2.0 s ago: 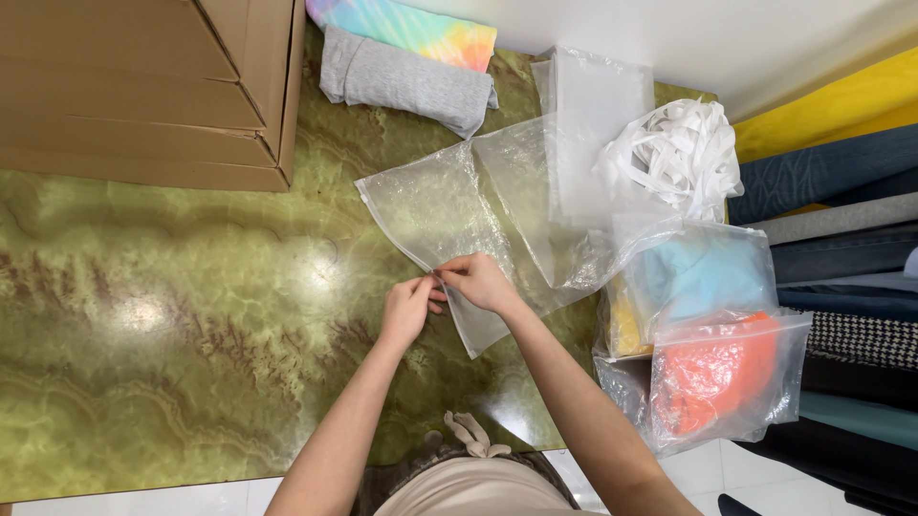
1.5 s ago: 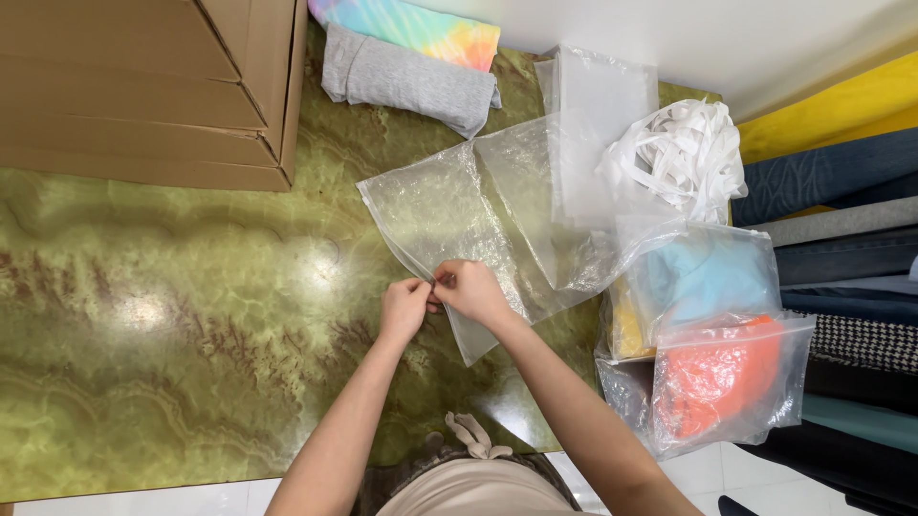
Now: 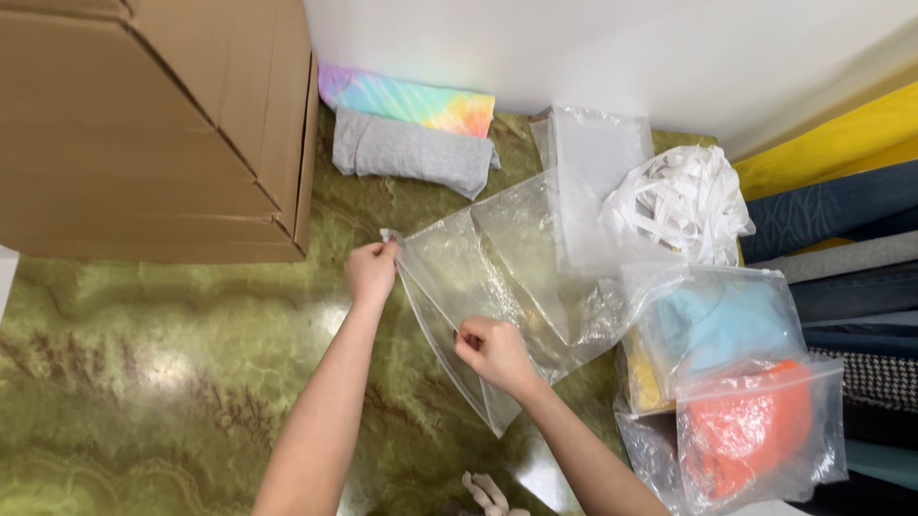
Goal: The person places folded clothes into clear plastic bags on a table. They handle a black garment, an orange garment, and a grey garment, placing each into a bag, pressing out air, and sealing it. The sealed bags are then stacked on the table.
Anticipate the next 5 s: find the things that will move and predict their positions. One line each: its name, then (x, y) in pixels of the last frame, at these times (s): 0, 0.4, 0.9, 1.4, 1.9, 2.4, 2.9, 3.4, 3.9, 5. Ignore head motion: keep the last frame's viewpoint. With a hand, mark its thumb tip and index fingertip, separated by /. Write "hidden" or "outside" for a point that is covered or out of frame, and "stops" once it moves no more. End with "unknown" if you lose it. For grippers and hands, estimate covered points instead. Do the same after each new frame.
clear plastic zip bag: (511, 287) (503, 279) (501, 271) (502, 272) (496, 282) (508, 287) (502, 295) (505, 300) (481, 308) (479, 266)
rolled grey garment: (413, 153) (413, 153) (410, 163) (410, 189) (406, 185) (350, 347) (363, 409) (375, 389) (426, 338) (501, 266)
left hand: (399, 243)/(400, 252) (400, 191)/(377, 164) (414, 189)/(406, 153) (444, 210)/(407, 156) (424, 202)/(406, 167) (373, 363)/(337, 316) (394, 425)/(362, 375) (406, 392)/(394, 323) (449, 331)/(415, 288) (510, 251)/(477, 234)
right hand: (456, 340)/(469, 349) (458, 337)/(457, 346) (460, 333)/(459, 341) (457, 336)/(458, 342) (460, 342)/(456, 353) (446, 348)/(452, 350) (447, 351)/(453, 352) (467, 350)/(469, 361) (428, 391)/(435, 402) (447, 391)/(459, 400)

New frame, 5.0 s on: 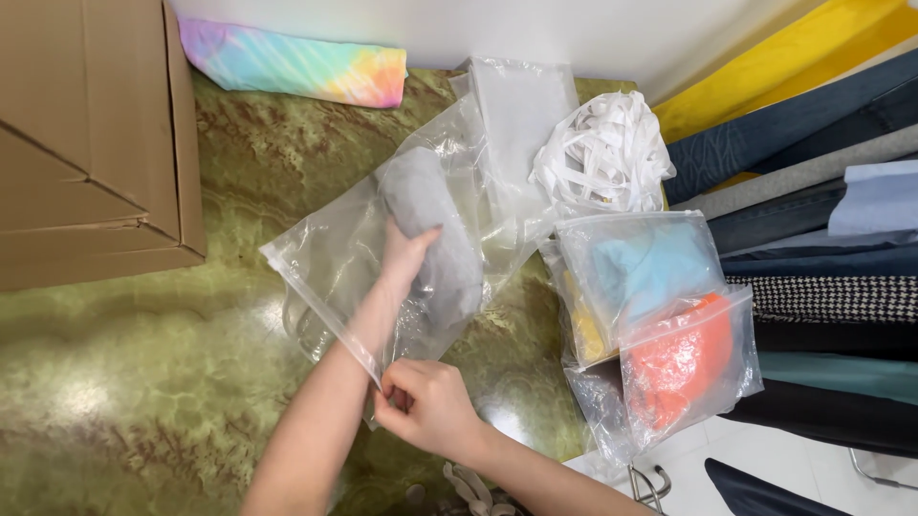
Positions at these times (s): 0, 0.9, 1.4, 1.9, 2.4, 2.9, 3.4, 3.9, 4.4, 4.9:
clear plastic zip bag: (402, 251) (402, 262) (383, 265) (360, 259) (345, 266) (316, 280) (321, 280) (317, 290) (303, 300) (307, 304)
rolled grey garment: (433, 241) (452, 207) (425, 180) (400, 160) (372, 182) stops
left hand: (439, 226)/(402, 210) (486, 225)/(465, 243) (466, 185)/(439, 203) (407, 176)/(385, 172) (345, 289)/(333, 263) (151, 350)/(153, 351) (161, 336)/(163, 337) (166, 348)/(182, 351) (287, 423)/(303, 424) (369, 448)/(377, 464)
right hand: (383, 394)/(397, 403) (384, 460)/(403, 467) (396, 457)/(418, 465) (399, 465)/(425, 465) (375, 451)/(399, 449) (326, 431)/(341, 427) (162, 358)/(131, 336) (141, 348)/(141, 348) (109, 322)/(110, 320) (102, 319)/(104, 316)

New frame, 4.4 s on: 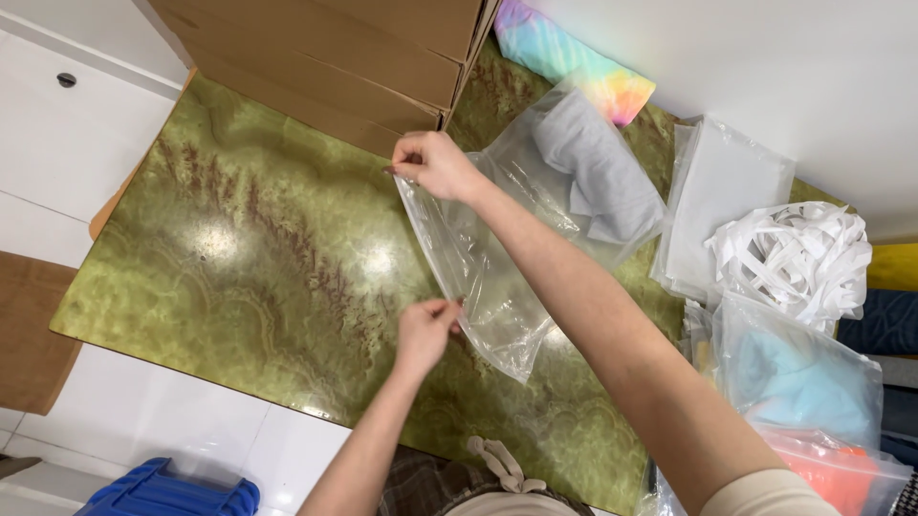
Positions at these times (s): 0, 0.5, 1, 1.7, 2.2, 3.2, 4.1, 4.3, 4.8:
clear plastic zip bag: (524, 226) (524, 231) (524, 242) (520, 243) (502, 236) (511, 230) stops
left hand: (461, 310)/(468, 319) (498, 371)/(500, 387) (507, 390)/(507, 405) (415, 226)/(415, 235) (372, 234)/(336, 213) (516, 358)/(512, 309) (467, 238)/(452, 200) (468, 237)/(453, 200) (430, 228)/(424, 199)
right hand: (392, 171)/(394, 170) (391, 166)/(395, 165) (401, 175)/(402, 187) (587, 223)/(607, 194) (575, 227)/(606, 198) (570, 230)/(602, 201) (523, 187)/(543, 151) (522, 185)/(544, 151) (530, 289)/(538, 257)

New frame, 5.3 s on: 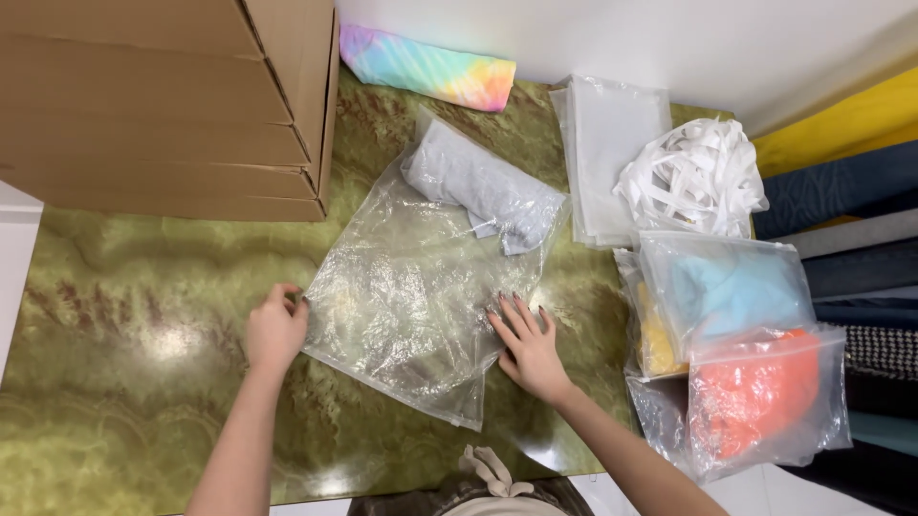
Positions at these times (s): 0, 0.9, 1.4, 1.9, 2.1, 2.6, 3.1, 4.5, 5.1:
clear plastic zip bag: (433, 272) (492, 315) (510, 302) (505, 257) (507, 255) (501, 262) (506, 261) (498, 263) (491, 284)
rolled grey garment: (482, 186) (482, 186) (482, 186) (482, 186) (482, 186) (482, 186) (482, 186) (494, 272) (483, 287)
left hand: (307, 304)/(299, 295) (408, 316)/(416, 283) (429, 296)/(440, 308) (423, 242)/(425, 262) (416, 273)/(417, 273) (411, 287)/(419, 301) (473, 259)/(454, 220) (466, 256)/(461, 235) (430, 256)/(416, 261)
right hand: (505, 354)/(490, 317) (589, 328)/(578, 329) (614, 303)/(609, 307) (597, 261)/(590, 269) (605, 292)/(597, 293) (599, 295)/(590, 313) (569, 255)/(599, 231) (541, 256)/(560, 237) (575, 282)/(578, 286)

